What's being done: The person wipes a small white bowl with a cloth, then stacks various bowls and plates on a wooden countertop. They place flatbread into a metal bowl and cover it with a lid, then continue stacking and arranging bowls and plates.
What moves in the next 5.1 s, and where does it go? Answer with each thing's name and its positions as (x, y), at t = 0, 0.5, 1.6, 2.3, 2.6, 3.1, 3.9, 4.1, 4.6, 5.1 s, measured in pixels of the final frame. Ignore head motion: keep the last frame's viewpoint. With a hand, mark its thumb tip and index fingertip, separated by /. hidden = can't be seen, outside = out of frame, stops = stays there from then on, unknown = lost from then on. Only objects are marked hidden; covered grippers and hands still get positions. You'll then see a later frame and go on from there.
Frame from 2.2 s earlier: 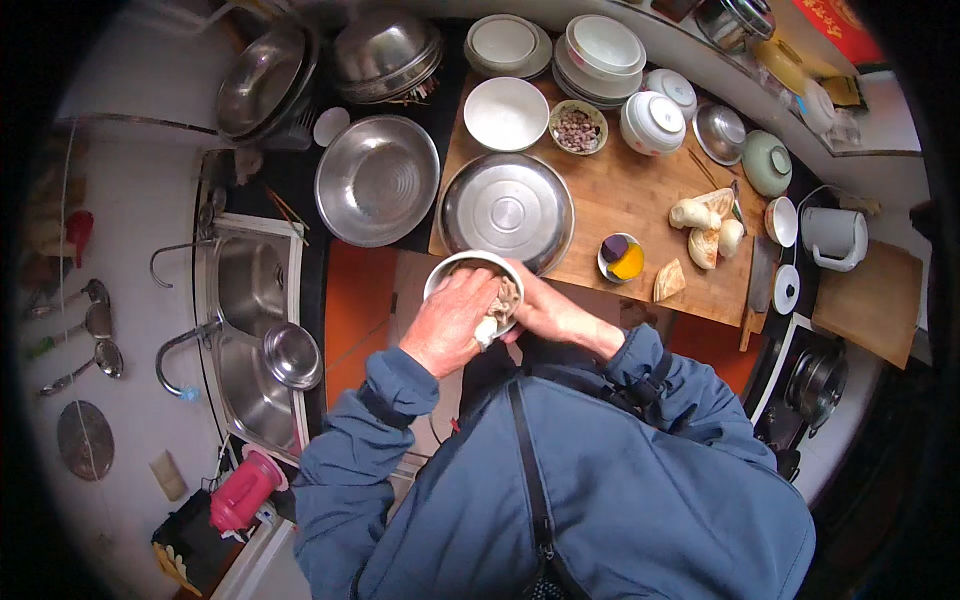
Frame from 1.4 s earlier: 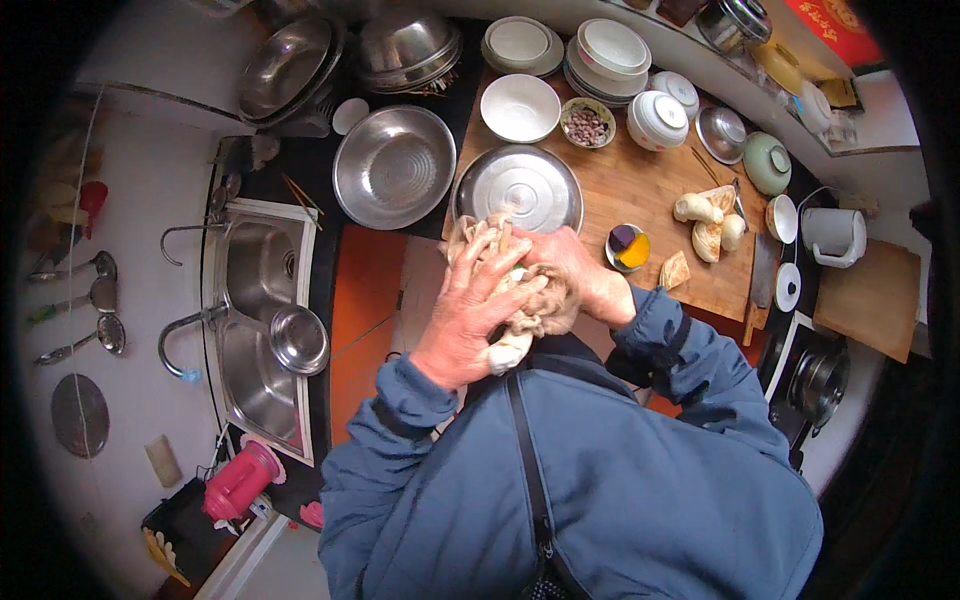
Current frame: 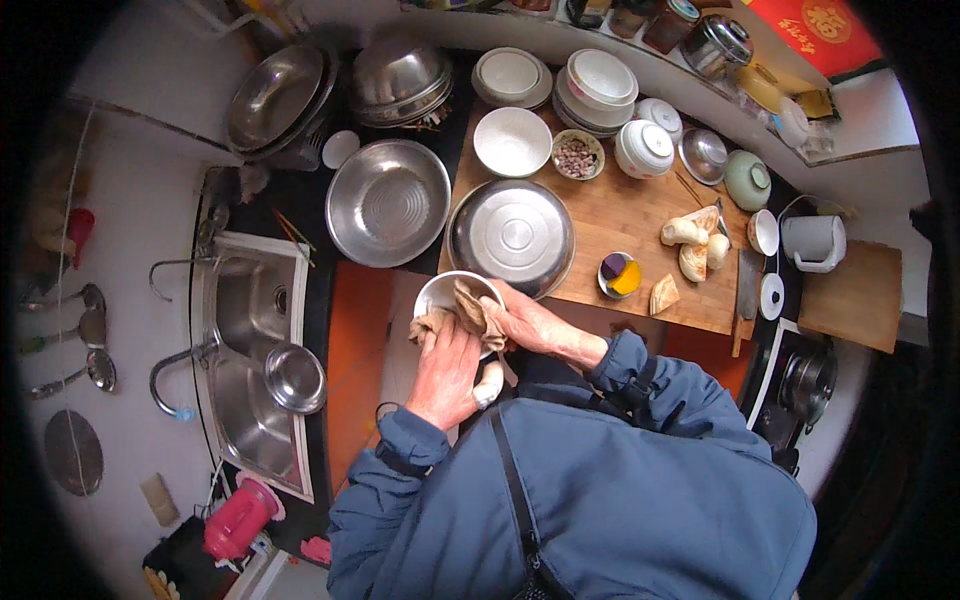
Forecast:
small white bowl: (454, 307) (428, 304) (611, 74) stops
beige cloth: (468, 316) (439, 332) (436, 332) (447, 326) (435, 338) (413, 362) (413, 355) (420, 348) stops
stack of small white dishes: (510, 72) (510, 72) (510, 72) (510, 72) (510, 72) (510, 72) (506, 67) (505, 96) (514, 142) (512, 143)
left hand: (491, 368)/(476, 332) (442, 376)/(440, 348) (440, 360)/(439, 343) (449, 355)/(452, 332) (439, 360)/(444, 340) (411, 386)/(419, 369) (413, 380)/(421, 367) (419, 371)/(428, 357) (425, 375)/(434, 357) (429, 374)/(436, 353)
right hand: (479, 303)/(467, 293) (453, 288)/(445, 281) (627, 91)/(625, 97) (620, 85)/(639, 102) (615, 97)/(614, 95) (545, 121)/(550, 117) (535, 79)/(528, 83) (541, 96)/(533, 107) (547, 130)/(546, 130) (542, 130)/(548, 129)

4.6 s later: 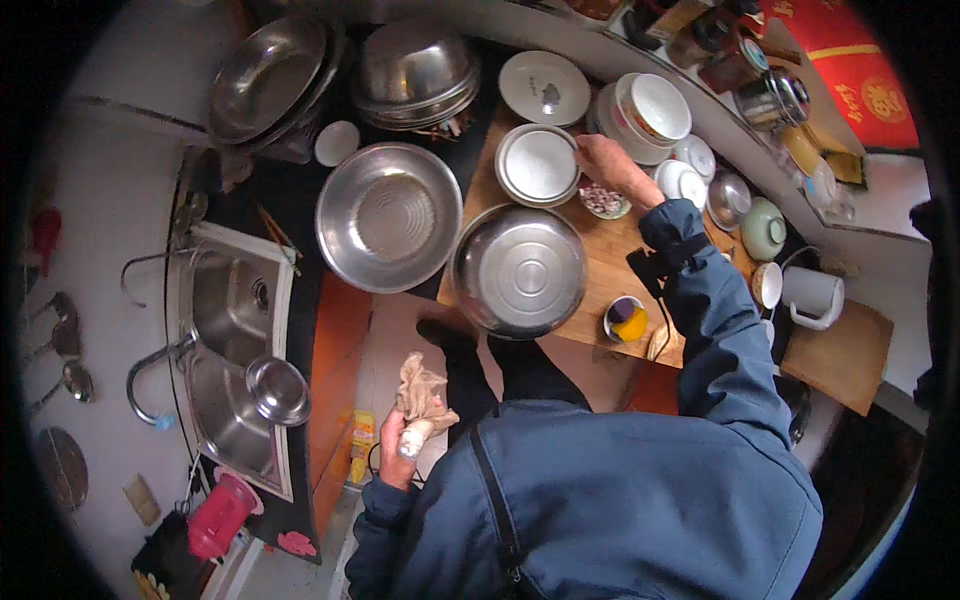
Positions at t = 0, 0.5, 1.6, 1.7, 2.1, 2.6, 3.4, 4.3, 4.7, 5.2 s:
beige cloth: (423, 394) (427, 390) (439, 384) (441, 383) (444, 383) (436, 389) (488, 354) (393, 317) (385, 354) (400, 427)
stack of small white dishes: (540, 163) (536, 163) (536, 165) (534, 164) (540, 141) (545, 83) stops
wide white bowl: (533, 202) (533, 202) (520, 203) (520, 203) (517, 177) (523, 109) (535, 110) stops
large steel basin: (519, 271) (519, 271) (519, 271) (519, 271) (519, 271) (519, 271) (522, 271) (394, 217) stops
left hand: (424, 423)/(432, 399) (429, 422)/(435, 396) (443, 411)/(448, 390) (444, 411)/(449, 390) (446, 410)/(452, 389) (439, 420)/(445, 396) (470, 343)/(469, 333) (370, 312)/(364, 300) (373, 354)/(390, 341) (386, 428)/(396, 417)
right hand: (577, 153)/(574, 151) (569, 151)/(576, 150) (564, 149)/(563, 149) (565, 150)/(563, 149) (574, 132)/(574, 137) (573, 102)/(567, 108) (547, 243)/(548, 198) (383, 197)/(379, 147) (393, 169)/(385, 123) (328, 387)/(329, 371)

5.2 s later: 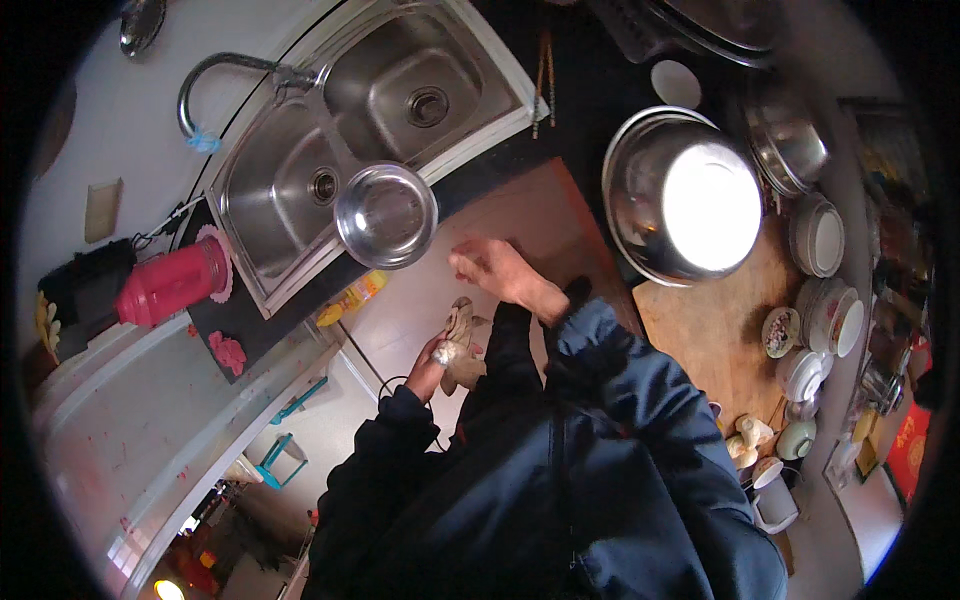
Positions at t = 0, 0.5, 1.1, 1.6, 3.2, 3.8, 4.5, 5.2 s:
beige cloth: (462, 345) (437, 339) (449, 300) (362, 319) (672, 399) (698, 386) (598, 372) (585, 339)
small steel bowl: (386, 216) (358, 186) (267, 121) (536, 260) (679, 388) (673, 412) (675, 303) (691, 327)
left hand: (451, 337)/(463, 331) (425, 339)/(448, 335) (437, 321)/(439, 298) (365, 394)/(379, 336) (630, 454)/(656, 429) (684, 404)/(691, 385) (591, 369)/(596, 341) (575, 328)/(576, 305)
right hand: (449, 261)/(454, 242) (425, 197)/(422, 172) (407, 82)/(312, 12) (556, 302)/(550, 273) (691, 407)/(651, 395) (704, 399)/(702, 380) (690, 316)/(689, 314) (791, 361)/(809, 371)

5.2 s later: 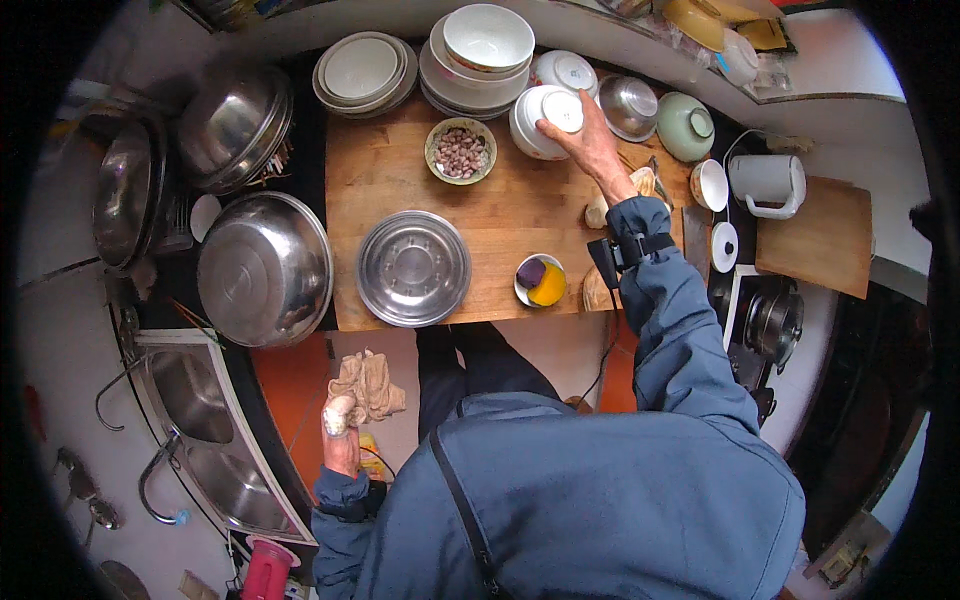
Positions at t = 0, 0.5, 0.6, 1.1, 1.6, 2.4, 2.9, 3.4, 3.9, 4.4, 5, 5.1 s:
beige cloth: (369, 385) (369, 387) (370, 387) (369, 387) (373, 384) (378, 387) (391, 384) (393, 404) (399, 418) (385, 405) (377, 389) (373, 392)
small steel bowl: (413, 268) (413, 268) (413, 268) (413, 268) (413, 268) (413, 268) (412, 271) (405, 329) (418, 348) (403, 319) (422, 167) (417, 169)
white bowl with red pattern: (550, 117) (600, 120) (604, 123) (555, 118) stops
small bowl of chopped pink food: (461, 151) (461, 151) (461, 151) (461, 151) (461, 151) (461, 151) (461, 151) (461, 151) (431, 157) (413, 164) hidden hidden
left hand: (340, 401)/(342, 378) (340, 405)/(342, 384) (340, 404)/(342, 382) (340, 406)/(342, 381) (345, 403)/(347, 379) (355, 402)/(356, 380) (390, 396)/(348, 350) (386, 392)/(379, 376) (381, 404)/(381, 391) (339, 374)/(365, 351) (340, 360)/(363, 335) (335, 369)/(354, 344)
right hand: (536, 127)/(581, 93) (619, 118)/(607, 110) (619, 120)/(613, 113) (540, 126)/(578, 93) (540, 127)/(576, 89) (486, 175)/(489, 183) (461, 260)/(457, 260) (470, 287)/(446, 270) (459, 165)/(458, 141) (467, 243)/(448, 242) (479, 169)/(464, 183) (474, 170)/(458, 182)

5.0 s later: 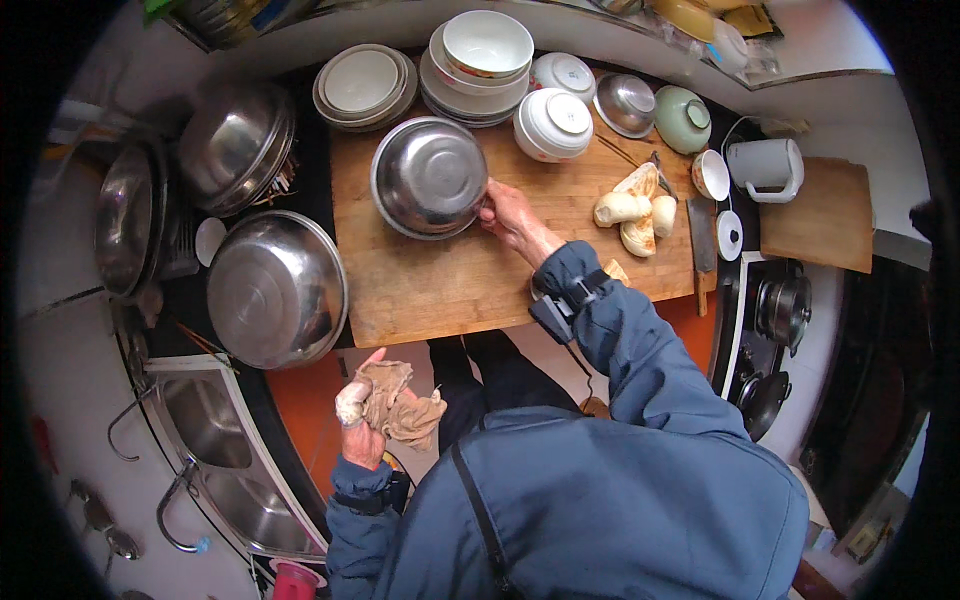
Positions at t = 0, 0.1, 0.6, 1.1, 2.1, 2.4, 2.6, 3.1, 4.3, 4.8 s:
beige cloth: (401, 403) (396, 407) (387, 417) (395, 405) (424, 280) (443, 276) stops
large steel basin: (276, 289) (276, 289) (276, 289) (276, 289) (276, 289) (276, 291) (271, 295) (271, 310) (311, 448) (319, 435)
left hand: (362, 377)/(382, 350) (356, 387)/(374, 359) (346, 400)/(369, 374) (356, 396)/(372, 360) (305, 403)/(306, 379) (258, 375)/(248, 357) (256, 366)/(247, 336) (256, 389)/(253, 356) (267, 449)/(274, 428) (238, 434)/(245, 413)
right hand: (485, 176)/(472, 190) (480, 177)/(465, 190) (471, 174)/(458, 188) (481, 187)/(479, 198) (397, 290)/(378, 249) (311, 276)/(321, 214) (309, 283)/(316, 223) (330, 318)/(314, 245) (450, 302)/(436, 257) (621, 241)/(650, 199)

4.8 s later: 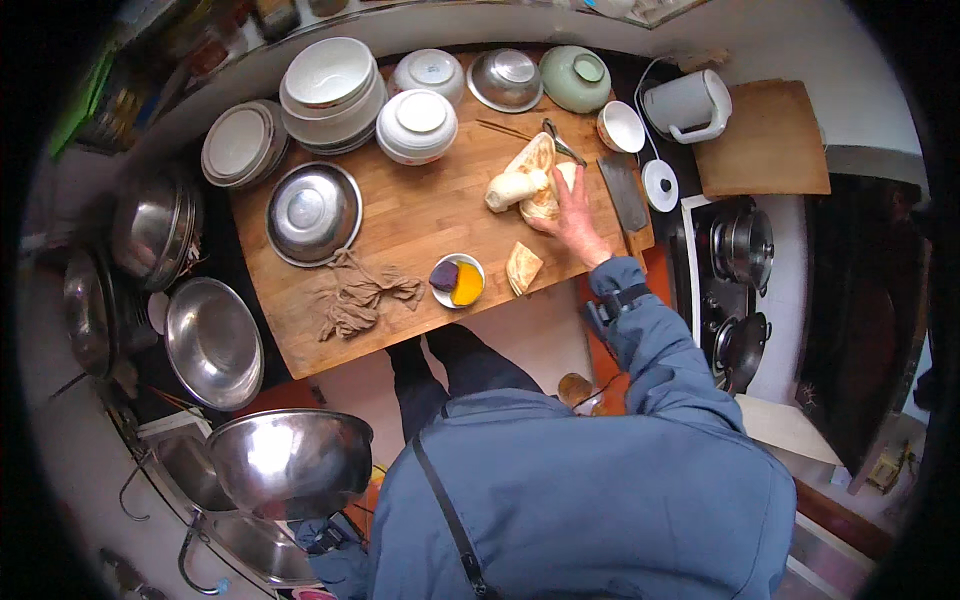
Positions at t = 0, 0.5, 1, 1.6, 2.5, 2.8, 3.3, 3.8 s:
flatbread wedge: (538, 210) (535, 205) (570, 187) (322, 257) (206, 353) (188, 330) (195, 334) (200, 335)
round steamed bun: (566, 178) (563, 173) (579, 169) (298, 274) (219, 348) (206, 363) stops
left hand: (222, 475)/(226, 456) (227, 508)/(229, 487) unknown
right hand: (533, 219)/(555, 169) (519, 220)/(544, 169) (556, 203)/(576, 166) (370, 223)/(334, 219) (221, 313)/(221, 306) (209, 338)/(208, 292) (228, 307)/(207, 298) (231, 366)/(193, 366)

